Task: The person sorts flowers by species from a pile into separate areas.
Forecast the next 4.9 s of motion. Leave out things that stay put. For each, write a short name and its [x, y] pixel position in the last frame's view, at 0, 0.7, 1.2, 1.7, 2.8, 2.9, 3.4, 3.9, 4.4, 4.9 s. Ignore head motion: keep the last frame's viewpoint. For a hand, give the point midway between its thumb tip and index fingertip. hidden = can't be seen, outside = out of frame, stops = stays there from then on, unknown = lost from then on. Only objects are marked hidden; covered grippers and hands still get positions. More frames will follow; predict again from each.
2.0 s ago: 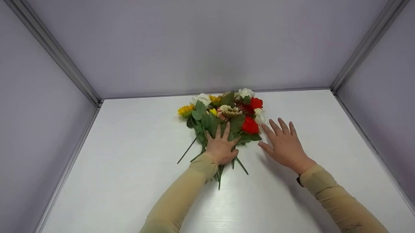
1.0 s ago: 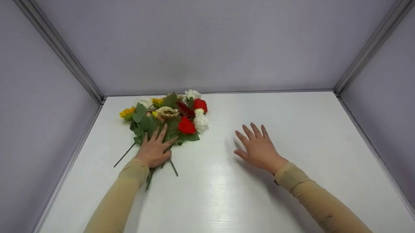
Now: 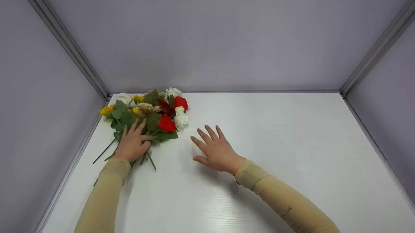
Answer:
pale cream sunflower: [147, 120] [144, 122] [144, 121] [154, 112] [227, 119] [227, 120] [250, 115] [318, 109] [320, 119] [320, 120]
left hand: [153, 136] [134, 138] [137, 137] [154, 126] [229, 127] [229, 126] [237, 131] [268, 159] unknown
right hand: [193, 146] [222, 145] [221, 147] [223, 146] [228, 150] [228, 151] [253, 138] [317, 132] [324, 138] [324, 139]

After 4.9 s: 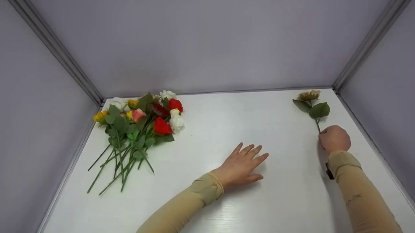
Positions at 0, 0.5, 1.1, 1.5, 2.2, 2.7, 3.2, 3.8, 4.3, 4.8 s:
white rose: [117, 129] [117, 129] [117, 129] [117, 129] [117, 129] [116, 131] [121, 124] [194, 110] [229, 118] [226, 123]
right hand: [320, 135] [320, 135] [315, 124] [282, 128] [209, 153] [195, 164] [201, 160] [215, 147] [231, 151] [230, 151]

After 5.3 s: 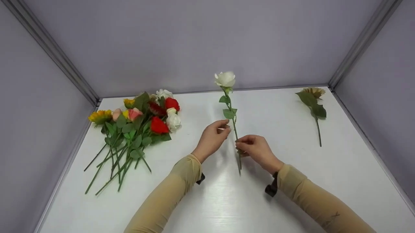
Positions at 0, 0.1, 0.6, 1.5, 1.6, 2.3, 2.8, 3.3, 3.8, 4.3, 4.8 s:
white rose: [233, 120] [240, 117] [268, 116] stops
pink rose: [118, 142] [118, 142] [118, 142] [118, 142] [118, 142] [118, 142] [118, 142] [118, 142] [116, 140] [120, 132] [181, 124]
left hand: [231, 125] [232, 128] [243, 143] unknown
right hand: [237, 142] [244, 137] [270, 134] [272, 133] [273, 133] [257, 126] [211, 151] [181, 173] [186, 171] [190, 167] [205, 150]

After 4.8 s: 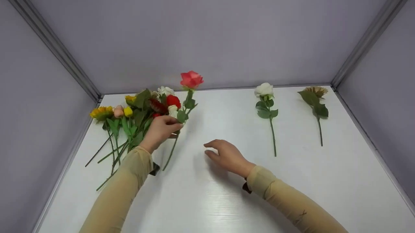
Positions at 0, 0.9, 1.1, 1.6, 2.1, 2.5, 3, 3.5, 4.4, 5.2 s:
pink rose: [182, 121] [224, 118] [226, 120] [226, 122] [234, 120] [259, 113] [264, 117] stops
left hand: [183, 124] [225, 121] [226, 122] [227, 123] [234, 126] [241, 138] [255, 154] [253, 157] [208, 129] [133, 136]
right hand: [206, 148] [226, 146] [226, 146] [228, 144] [237, 140] [261, 129] [269, 132] [270, 134] [248, 131] [181, 167]

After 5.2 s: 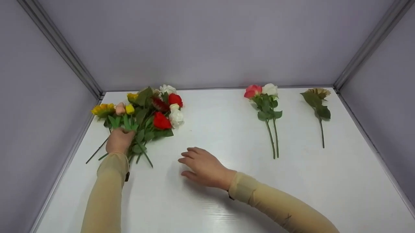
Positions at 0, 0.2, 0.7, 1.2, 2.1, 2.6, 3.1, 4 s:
peach tulip: [132, 135] [132, 135] [130, 133] [149, 116] [231, 125] [231, 128] [230, 129] [222, 127]
left hand: [134, 134] [134, 136] [132, 134] [153, 116] [232, 126] [233, 130] [232, 132] [224, 131]
right hand: [182, 166] [178, 167] [186, 165] [203, 152] [231, 155] [232, 155] [231, 157] [233, 149]

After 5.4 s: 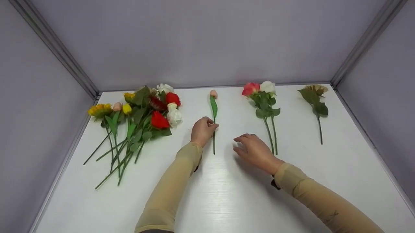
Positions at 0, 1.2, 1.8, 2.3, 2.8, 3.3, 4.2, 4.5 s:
peach tulip with two leaves: [115, 135] [115, 135] [115, 136] [113, 134] [118, 120] [168, 120] [225, 121] [226, 122]
left hand: [216, 124] [124, 124] [117, 141] [116, 138] [121, 121] [170, 122] [227, 123] [227, 125]
right hand: [234, 144] [201, 154] [163, 169] [170, 167] [184, 159] [202, 153] [227, 151] [227, 152]

